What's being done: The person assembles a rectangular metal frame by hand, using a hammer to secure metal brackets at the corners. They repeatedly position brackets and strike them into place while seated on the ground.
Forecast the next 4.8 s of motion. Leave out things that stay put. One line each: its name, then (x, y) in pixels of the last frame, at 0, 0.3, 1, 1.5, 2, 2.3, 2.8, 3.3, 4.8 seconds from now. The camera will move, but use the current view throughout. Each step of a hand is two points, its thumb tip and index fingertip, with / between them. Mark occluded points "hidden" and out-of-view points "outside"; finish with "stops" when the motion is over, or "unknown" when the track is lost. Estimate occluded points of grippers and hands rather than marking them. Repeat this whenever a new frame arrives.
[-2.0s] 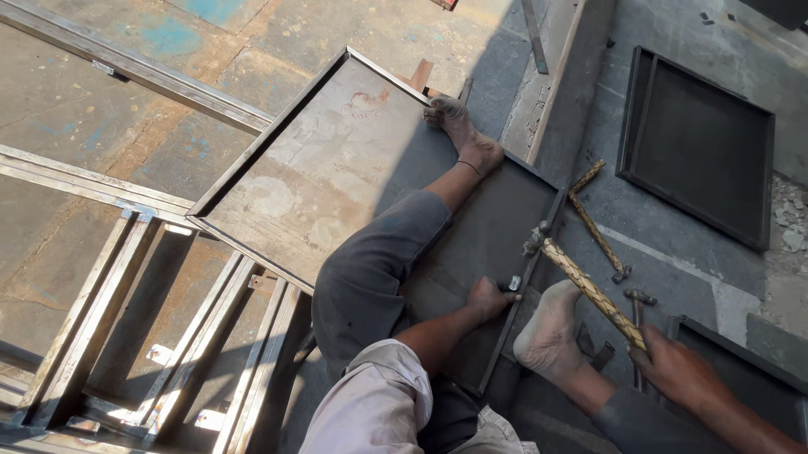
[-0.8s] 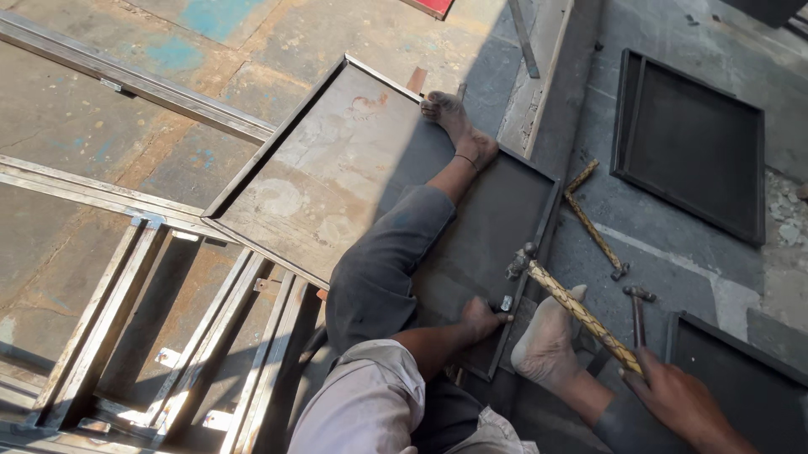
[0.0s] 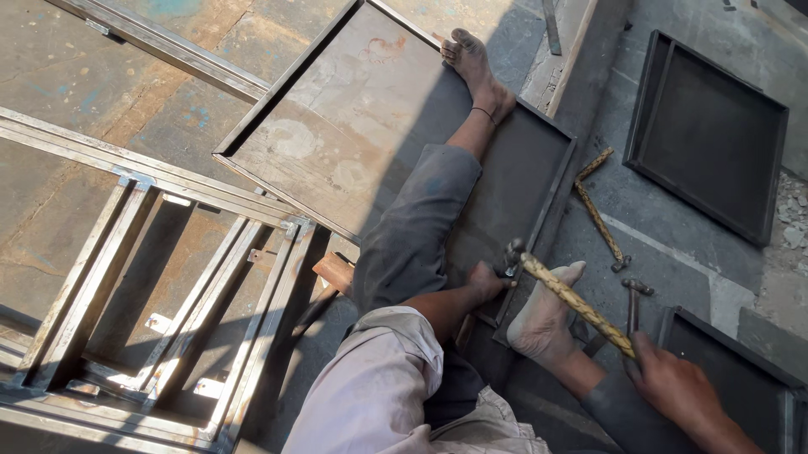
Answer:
ball-peen hammer with yellow patterned handle: (576, 304) (747, 229) (647, 298) (609, 322) (574, 344) (607, 325) (632, 317) (544, 329) (500, 206)
rectangular sheet-metal tray: (398, 158) (396, 171) (404, 169) (405, 175) (406, 195) (406, 173) (436, 184) (436, 184) (425, 186)
small metal block: (508, 271) (503, 289) (504, 286) (501, 302) (496, 320) (501, 302) (494, 298) (520, 316) hidden
left hand: (516, 290)/(489, 275) (514, 304)/(486, 286) (512, 277)/(495, 289) (510, 262)/(498, 288) (507, 264)/(495, 290) (510, 264)/(495, 290) (509, 300)/(498, 297) (520, 291)/(526, 309) (511, 230)/(497, 224)
right hand: (622, 361)/(637, 344) (714, 312)/(723, 311) (665, 373)/(680, 376) (660, 393)/(680, 384) (624, 395)/(641, 372) (630, 379)/(645, 350) (629, 397)/(629, 378) (509, 330)/(513, 345) (487, 307)/(518, 274)

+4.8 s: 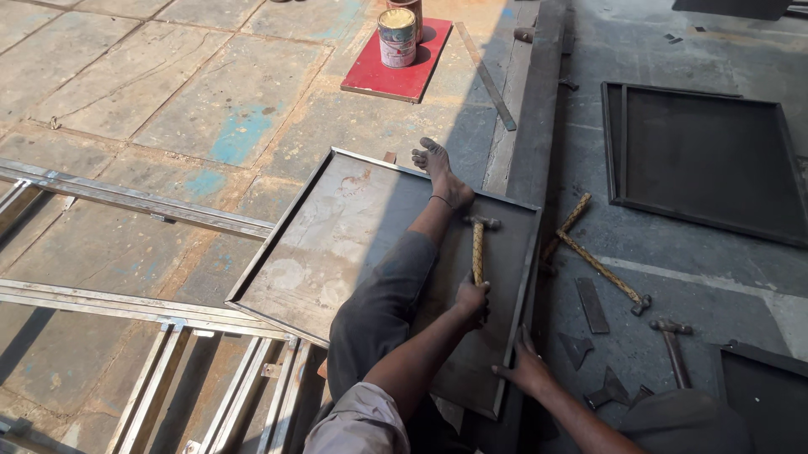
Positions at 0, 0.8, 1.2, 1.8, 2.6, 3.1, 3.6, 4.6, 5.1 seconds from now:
ball-peen hammer with yellow patterned handle: (478, 267) (461, 325) (577, 324) (581, 238) (581, 255) (584, 273) (586, 291) (585, 324) (588, 390)
rectangular sheet-metal tray: (391, 275) (378, 287) (393, 284) (402, 259) stops
left hand: (494, 287)/(483, 284) (481, 365)/(455, 337) (489, 318)/(471, 286) (489, 311)/(476, 283) (488, 310)/(476, 283) (487, 312)/(475, 286) (487, 312)/(474, 285) (485, 306)/(475, 281) (489, 302)/(478, 275)
right hand: (491, 370)/(514, 327) (511, 323)/(519, 312) (568, 310)/(574, 293) (561, 233)/(569, 212) (557, 250)/(566, 230) (557, 264)/(563, 241) (558, 285)/(562, 261) (553, 312)/(555, 283) (563, 387)/(557, 352)

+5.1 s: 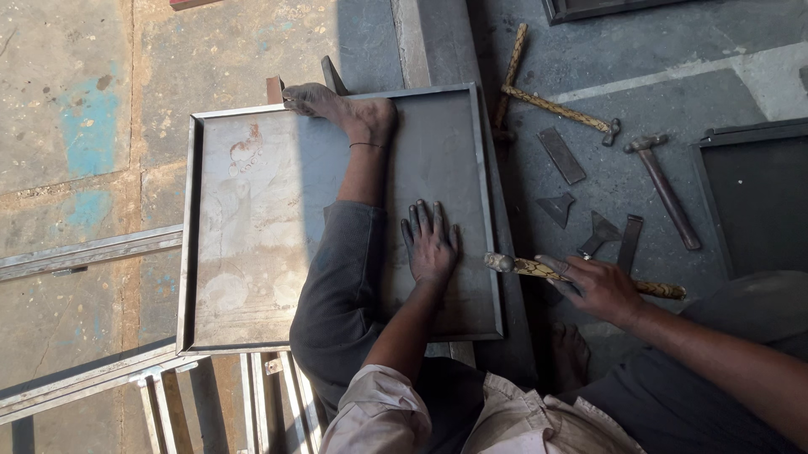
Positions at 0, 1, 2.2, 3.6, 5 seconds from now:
ball-peen hammer with yellow patterned handle: (581, 276) (576, 318) (477, 378) (483, 192) (560, 303)
rectangular sheet-metal tray: (338, 217) (338, 217) (338, 217) (339, 251) (373, 263)
left hand: (453, 224)/(432, 198) (415, 254)/(421, 248) (473, 359)/(471, 351) (488, 186)/(473, 173) (484, 367)/(467, 354)
right hand: (556, 281)/(540, 250) (531, 326)/(522, 295) (513, 311)/(499, 278) (503, 302)/(514, 271) (549, 322)/(546, 314)

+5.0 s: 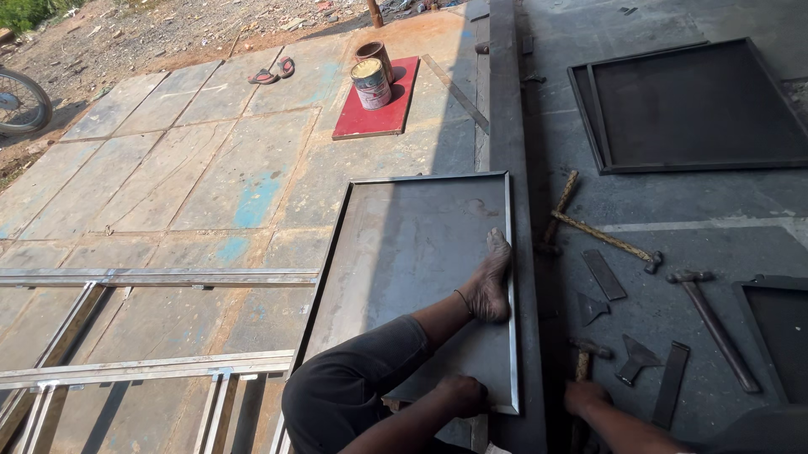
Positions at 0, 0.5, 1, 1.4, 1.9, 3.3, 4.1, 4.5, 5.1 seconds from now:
ball-peen hammer with yellow patterned handle: (582, 385) (566, 348) (447, 288) (477, 223) (453, 250) (482, 369) (465, 383) (548, 338) (533, 301)
rectangular sheet-metal tray: (417, 288) (411, 283) (403, 278) (402, 259) (403, 255) (417, 257) (400, 280) (391, 282) (391, 291)
left hand: (493, 412)/(480, 400) (494, 360)/(483, 371) (459, 296)/(455, 292) (487, 224)/(479, 224) (465, 258)/(457, 252) (496, 382)/(491, 376) (483, 397)/(474, 376) (496, 357)/(474, 349) (496, 377)/(484, 363)
right hand: (568, 399)/(568, 394) (552, 329)/(563, 303) (495, 318)/(514, 292) (496, 317)/(509, 290) (499, 310)/(510, 289) (548, 307)/(538, 322) (505, 348)/(506, 336) (542, 318)/(542, 325) (527, 322)/(533, 318)

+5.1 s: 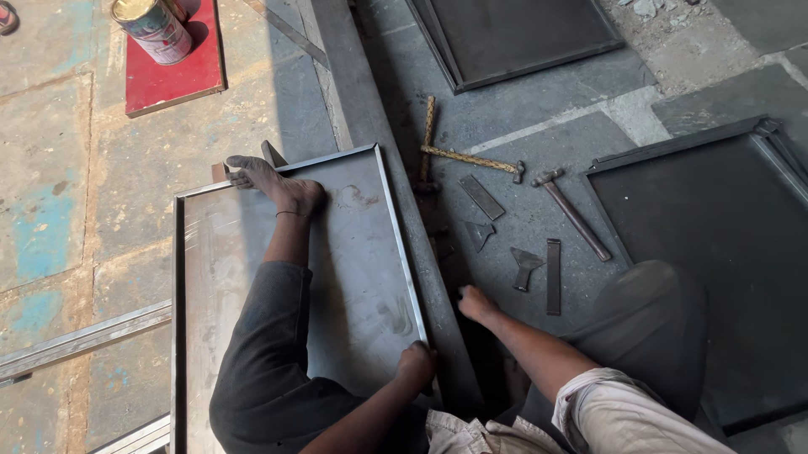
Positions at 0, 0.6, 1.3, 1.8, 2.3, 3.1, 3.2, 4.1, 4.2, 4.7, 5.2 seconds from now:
rectangular sheet-metal tray: (303, 309) (293, 295) stops
long flat steel bar tool: (553, 276) (533, 244) (409, 125) (418, 135) (418, 138) (420, 154) (422, 142) (417, 153) (426, 168) (421, 175) (430, 179)
left hand: (441, 361)/(425, 351) (349, 265)/(334, 259) (348, 258)/(333, 247) stops
right hand: (453, 295)/(457, 287) (521, 241)/(538, 234) (379, 139)/(390, 137) (382, 136)/(398, 138) (380, 144)/(403, 147) (384, 150)/(407, 151) (384, 152)/(406, 155) (384, 171)/(407, 169) (383, 171)/(405, 166) (385, 181)/(405, 178) (389, 188)/(410, 186)

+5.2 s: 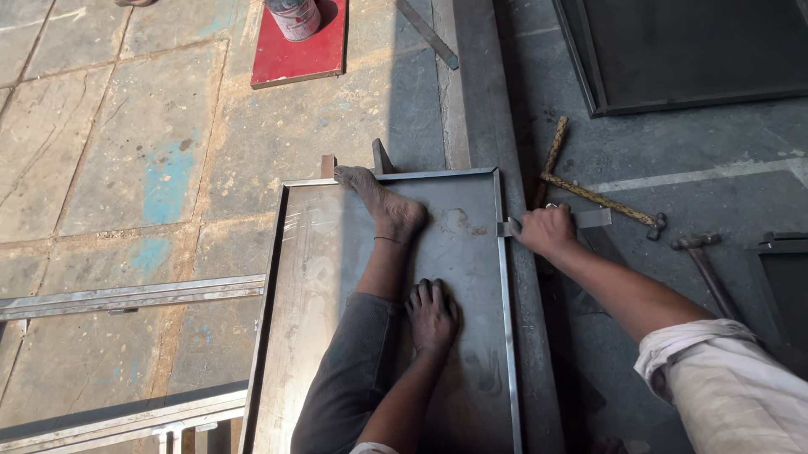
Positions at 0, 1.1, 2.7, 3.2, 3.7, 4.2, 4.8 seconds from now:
long flat steel bar tool: (555, 223) (550, 250) hidden hidden (498, 310) (563, 310) (564, 332)
left hand: (447, 300)/(432, 279) (499, 244)/(488, 247) (405, 177)/(394, 168) (442, 194)/(426, 186) (483, 300)/(467, 299) (507, 320)/(490, 322) (506, 329)/(490, 332)
right hand: (508, 227)/(532, 228) (505, 244)/(526, 248) unknown

